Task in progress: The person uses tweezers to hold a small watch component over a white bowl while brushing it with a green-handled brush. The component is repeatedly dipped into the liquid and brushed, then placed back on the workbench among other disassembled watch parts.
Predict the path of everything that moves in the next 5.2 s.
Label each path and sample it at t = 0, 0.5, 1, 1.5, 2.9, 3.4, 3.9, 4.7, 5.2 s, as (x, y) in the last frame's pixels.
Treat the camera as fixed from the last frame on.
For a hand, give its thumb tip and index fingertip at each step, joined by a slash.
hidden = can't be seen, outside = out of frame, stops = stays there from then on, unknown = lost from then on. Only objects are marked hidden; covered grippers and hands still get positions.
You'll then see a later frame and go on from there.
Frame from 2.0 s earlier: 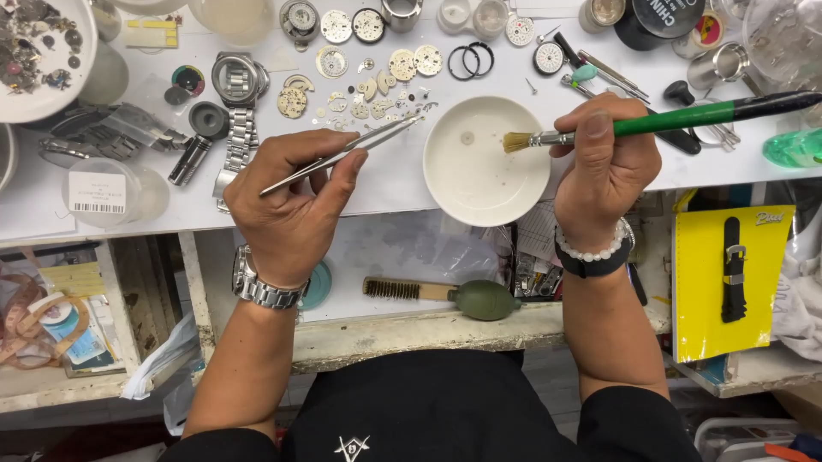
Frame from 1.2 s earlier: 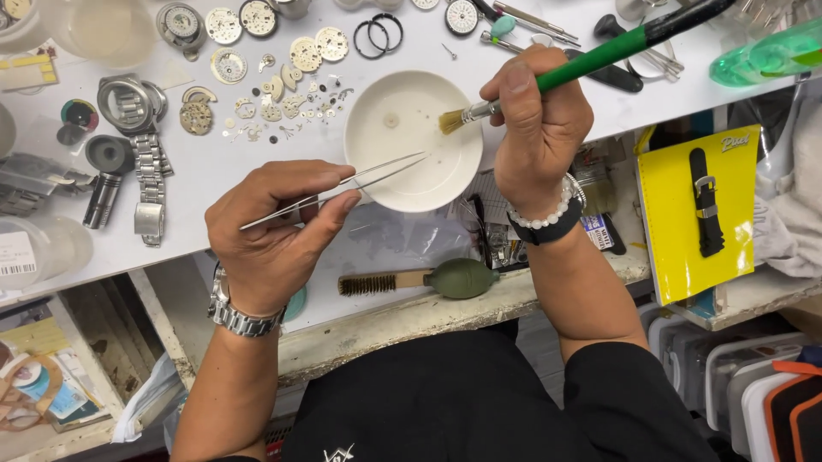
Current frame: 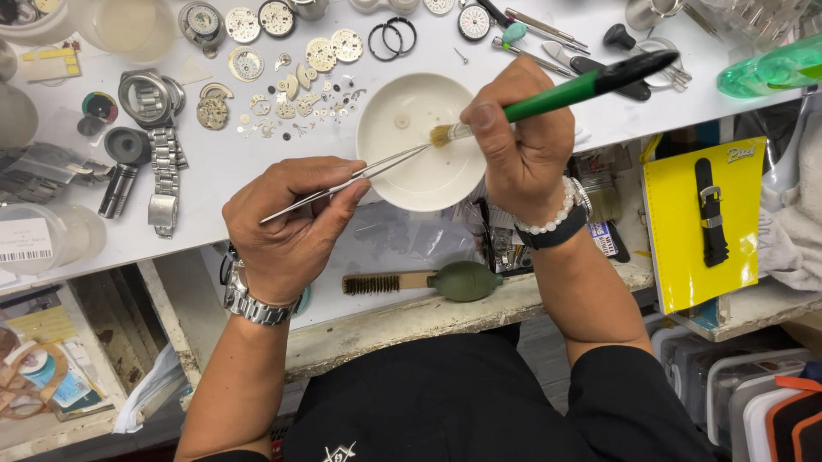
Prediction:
metal tweezers: (345, 184) (344, 183) (249, 157) (315, 174) (354, 183) (359, 181) (360, 180) (359, 178) (327, 181)
green-handled brush: (555, 98) (531, 112) (597, 68) (587, 83) (599, 94) (594, 98) (593, 99) (592, 99) (528, 81)
left hand: (364, 185)/(347, 174) (364, 182)/(345, 169) (260, 150)/(235, 143) (336, 175)/(310, 156) (378, 187)/(356, 169) (377, 181)/(360, 171) (380, 181)/(360, 171) (377, 177)/(361, 170) (348, 178)/(328, 171)
right hand: (481, 105)/(469, 123) (465, 116)/(467, 136) (535, 70)/(512, 87) (521, 85)/(496, 104) (529, 96)/(510, 114) (528, 97)/(505, 117) (527, 99)/(503, 116) (526, 99)/(503, 116) (463, 103)/(469, 114)

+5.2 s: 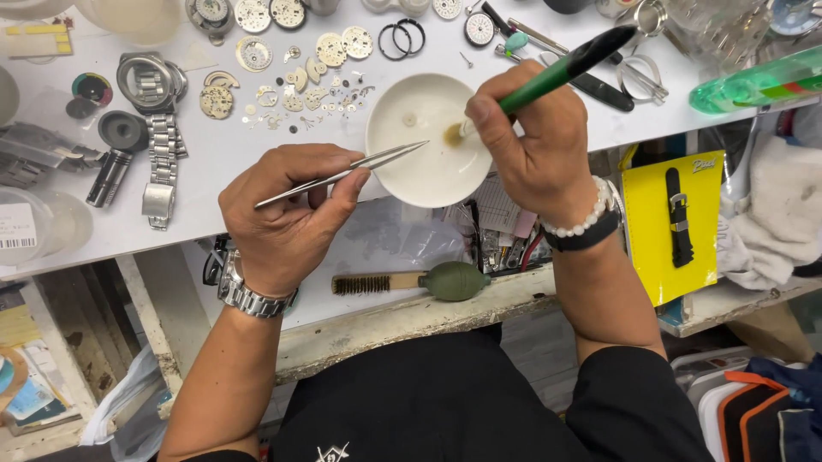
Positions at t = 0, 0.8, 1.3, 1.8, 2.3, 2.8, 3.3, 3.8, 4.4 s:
metal tweezers: (342, 173) (346, 181) (345, 178) (245, 154) (290, 165) (348, 154) (355, 175) (370, 172) (358, 172)
green-handled brush: (539, 85) (506, 99) (543, 85) (599, 66) (591, 88) (586, 86) (606, 79) (605, 81) (584, 109)
left hand: (362, 171)/(344, 162) (368, 175)/(352, 169) (368, 175)/(350, 170) (266, 139)/(242, 139) (314, 158)/(287, 146) (371, 152)/(353, 137) (379, 174)/(362, 159) (393, 177)/(376, 157) (380, 170)/(365, 162)
right hand: (479, 102)/(480, 114) (444, 111)/(453, 118) (479, 93)/(477, 106) (552, 68)/(527, 83) (542, 78)/(518, 84) (542, 83)/(512, 94) (562, 75)/(531, 86) (558, 74)/(530, 87) (522, 105)/(503, 121)

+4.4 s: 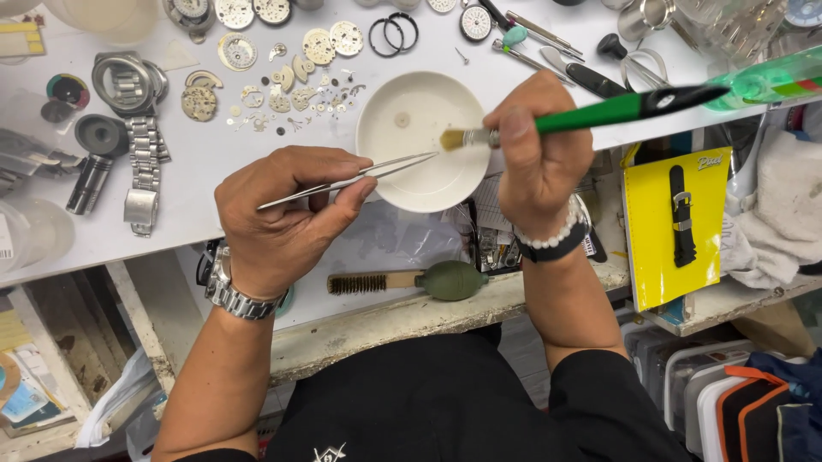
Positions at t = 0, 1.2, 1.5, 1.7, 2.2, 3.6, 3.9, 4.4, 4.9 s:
metal tweezers: (347, 181) (276, 175) (364, 175) (368, 177) (363, 183) (346, 180) (348, 181) (343, 185) (305, 176)
green-handled brush: (584, 115) (606, 74) (609, 74) (607, 75) (594, 94) (583, 100) (584, 100) (514, 101) (584, 69)
left hand: (371, 179)/(354, 171) (309, 173)/(279, 147) (387, 177)/(367, 163) (389, 178)/(372, 164) (384, 183)/(369, 175) (371, 182)/(347, 166) (372, 182)/(349, 169) (368, 181)/(348, 171) (327, 173)/(298, 159)
right hand: (519, 111)/(499, 126) (559, 72)/(525, 87) (559, 72)/(524, 84) (558, 73)/(522, 86) (532, 96)/(508, 113) (523, 91)/(501, 97) (523, 91)/(501, 97) (451, 113)/(451, 120) (521, 76)/(502, 86)

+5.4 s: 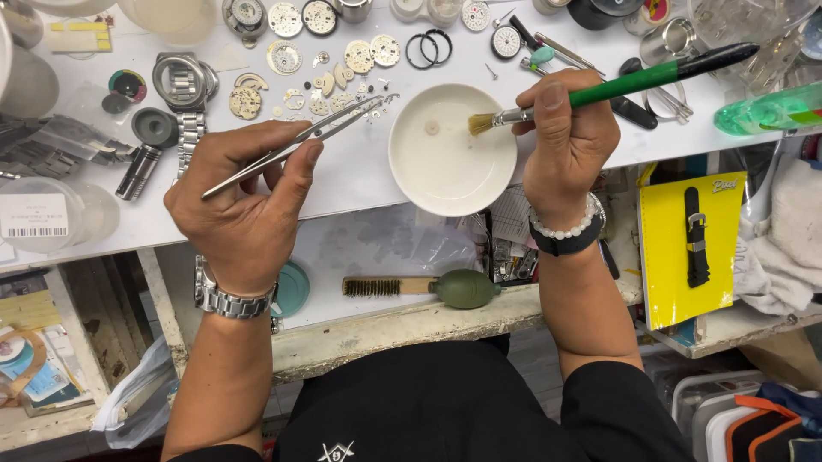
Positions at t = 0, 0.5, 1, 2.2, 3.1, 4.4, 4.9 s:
metal tweezers: (293, 146) (391, 180) (393, 182) (295, 156) (394, 175) (372, 187) (372, 189)
green-handled brush: (613, 87) (638, 92) (635, 94) (613, 90) (637, 96) (563, 126) (531, 129)
left hand: (310, 139)/(287, 132) (412, 183)/(394, 167) (414, 183)/(397, 172) (320, 148)/(291, 140) (414, 175)/(397, 160) (394, 183)/(380, 176) (393, 185)/(379, 177)
right hand: (560, 88)/(530, 99) (591, 85)/(550, 95) (588, 87)/(548, 97) (557, 93)/(532, 104) (589, 90)/(550, 96) (496, 130)/(492, 142) (471, 138)/(475, 141)

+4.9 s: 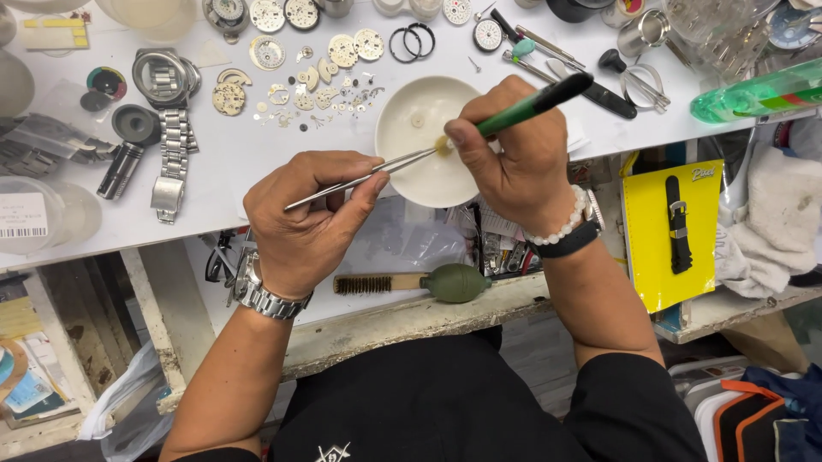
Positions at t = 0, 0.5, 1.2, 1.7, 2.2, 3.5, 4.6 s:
metal tweezers: (361, 178) (343, 173) (273, 146) (343, 166) (285, 152) (302, 164) (356, 199)
green-handled brush: (515, 114) (593, 79) (600, 79) (606, 83) (604, 87) (587, 86) (511, 121)
tiny metal watch component: hidden hidden hidden hidden hidden (439, 136) (434, 157)
left hand: (382, 174)/(367, 166) (366, 168)/(343, 159) (298, 136)/(273, 129) (364, 167)/(340, 149) (303, 152)/(275, 139) (322, 159)/(296, 155) (378, 192)/(359, 191)
right hand: (457, 124)/(461, 128) (541, 82)/(520, 92) (555, 78)/(528, 87) (562, 78)/(530, 87) (558, 78)/(529, 91) (540, 80)/(514, 92) (451, 131)/(458, 135)

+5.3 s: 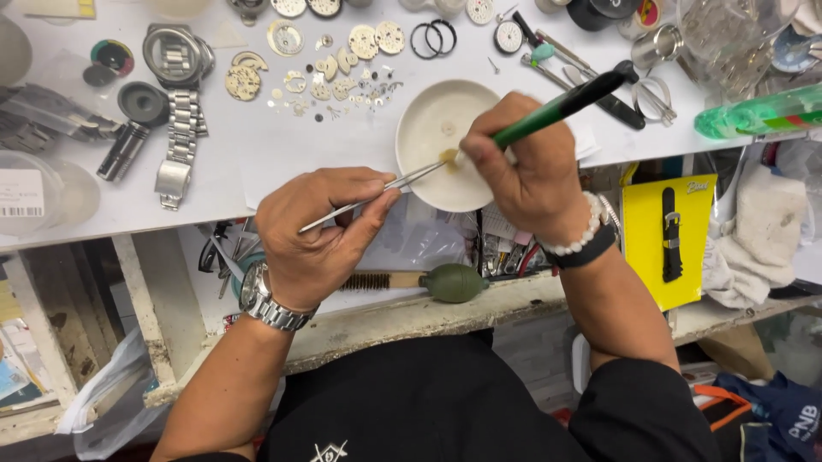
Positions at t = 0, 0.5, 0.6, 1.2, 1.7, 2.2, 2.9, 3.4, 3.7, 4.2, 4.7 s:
metal tweezers: (371, 198) (371, 198) (373, 195) (373, 198) (374, 195) (372, 190) (284, 137) (276, 138) (310, 147) (411, 164) (399, 170)
green-handled brush: (537, 118) (528, 127) (532, 123) (557, 129) (539, 130) (607, 93) (622, 86) (631, 92) (641, 96) (648, 89) (637, 102)
tiny metal watch component: (444, 163) (445, 162) (452, 159) (450, 161) (448, 161) (453, 152) (366, 91) hidden hidden hidden hidden
left hand: (397, 192)/(379, 186) (397, 190)/(379, 185) (397, 189)/(379, 186) (397, 192)/(380, 186) (399, 193)/(381, 184) (389, 183)/(375, 178) (304, 129)/(282, 124) (294, 133)/(266, 126) (333, 148)/(304, 133) (429, 171)/(412, 151) (416, 174)/(401, 162)
right hand: (472, 138)/(474, 146) (464, 147)/(470, 151) (470, 135)/(476, 137) (492, 137)/(489, 146) (479, 141)/(480, 144) (550, 98)/(519, 117) (576, 87)/(546, 99) (588, 89)/(552, 99) (601, 90)/(563, 94) (619, 81)/(570, 89) (584, 96)/(549, 107)

